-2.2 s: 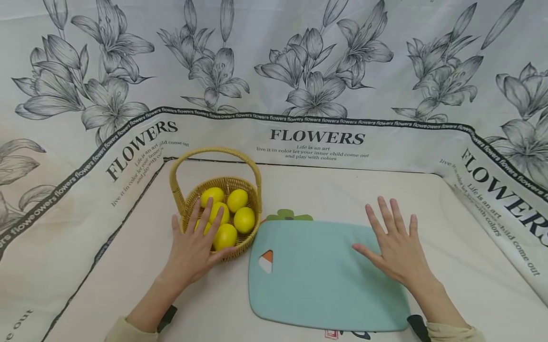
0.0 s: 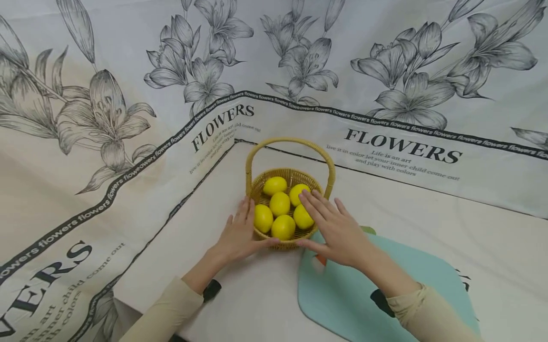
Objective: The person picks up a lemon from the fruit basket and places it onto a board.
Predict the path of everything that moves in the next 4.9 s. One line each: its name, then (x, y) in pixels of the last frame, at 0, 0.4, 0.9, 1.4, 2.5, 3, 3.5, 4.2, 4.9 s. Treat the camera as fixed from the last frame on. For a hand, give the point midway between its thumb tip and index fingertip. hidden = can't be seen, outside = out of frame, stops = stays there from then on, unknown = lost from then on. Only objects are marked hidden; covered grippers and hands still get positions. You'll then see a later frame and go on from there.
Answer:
yellow lemon: (283, 228) (283, 228) (283, 228) (283, 228) (280, 226) (280, 225) (280, 225) (305, 205) (352, 223)
right hand: (307, 219) (288, 214) (285, 213) (287, 217) (286, 227) (285, 226) (288, 226) (309, 201) (356, 221)

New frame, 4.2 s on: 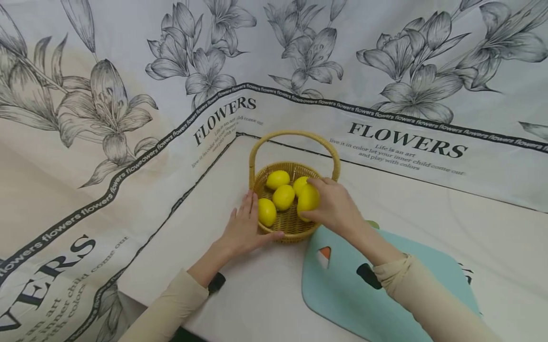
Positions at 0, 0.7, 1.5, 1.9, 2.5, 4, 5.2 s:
yellow lemon: (308, 200) (357, 219) (355, 231) (356, 230) hidden (365, 232) (365, 232)
yellow lemon: (266, 212) (266, 212) (266, 212) (266, 212) (266, 212) (266, 212) (276, 200)
right hand: (313, 196) (360, 217) (359, 231) (360, 226) (341, 207) (276, 211) (284, 202)

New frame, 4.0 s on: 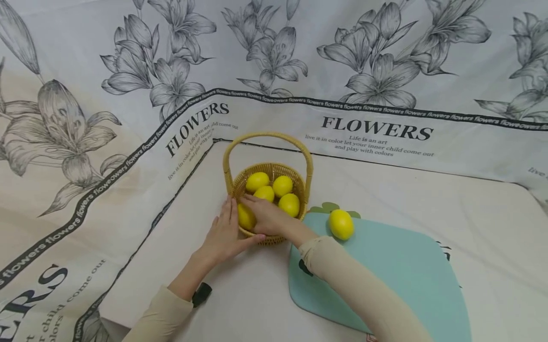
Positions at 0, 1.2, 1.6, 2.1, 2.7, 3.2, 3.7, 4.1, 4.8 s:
yellow lemon: (246, 216) (253, 202) (272, 198) (303, 200) (362, 205) (377, 223) (376, 232) (367, 228) (367, 228)
right hand: (255, 212) (261, 203) (280, 198) (309, 201) (368, 207) (384, 223) (383, 231) (366, 206) (290, 206)

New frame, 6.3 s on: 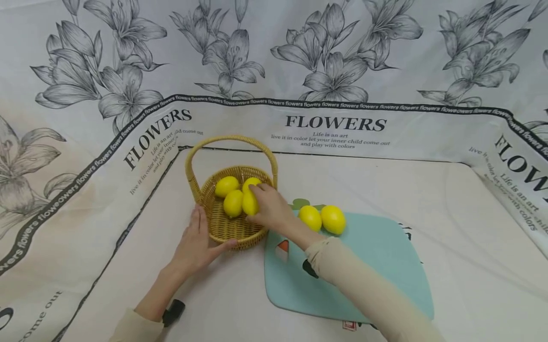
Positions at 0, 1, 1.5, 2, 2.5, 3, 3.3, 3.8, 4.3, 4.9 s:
yellow lemon: (251, 201) (339, 193) (361, 215) (361, 220) stops
right hand: (258, 202) (341, 194) (366, 214) (365, 219) (363, 212) (332, 190) (297, 193) (254, 201) (247, 199) (239, 200)

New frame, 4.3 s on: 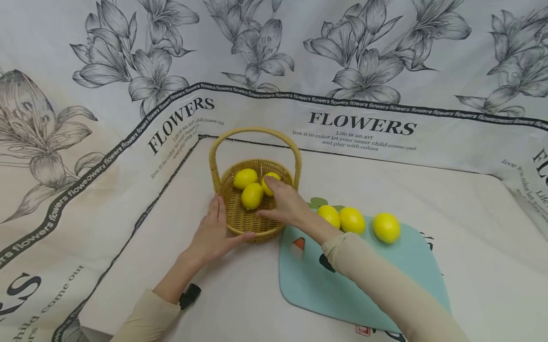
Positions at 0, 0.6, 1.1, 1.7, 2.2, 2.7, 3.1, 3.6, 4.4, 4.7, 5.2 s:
yellow lemon: (252, 196) (252, 196) (249, 197) (248, 198) (246, 199) (248, 196) (254, 195) (258, 194) (281, 200) (289, 203) (300, 214)
right hand: (269, 195) (259, 194) (257, 196) (254, 198) (253, 198) (256, 195) (262, 195) (266, 195) (286, 199) (294, 203) (306, 213)

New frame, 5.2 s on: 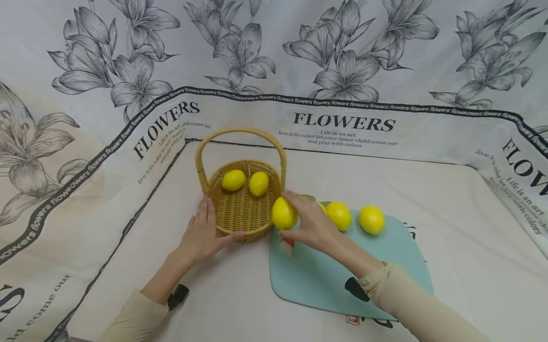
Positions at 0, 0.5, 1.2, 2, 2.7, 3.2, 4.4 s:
yellow lemon: (284, 213) (300, 223) (312, 235) (315, 248) (317, 251) (315, 256) (315, 256)
right hand: (289, 212) (304, 221) (316, 234) (319, 247) (321, 250) (322, 249) (247, 193)

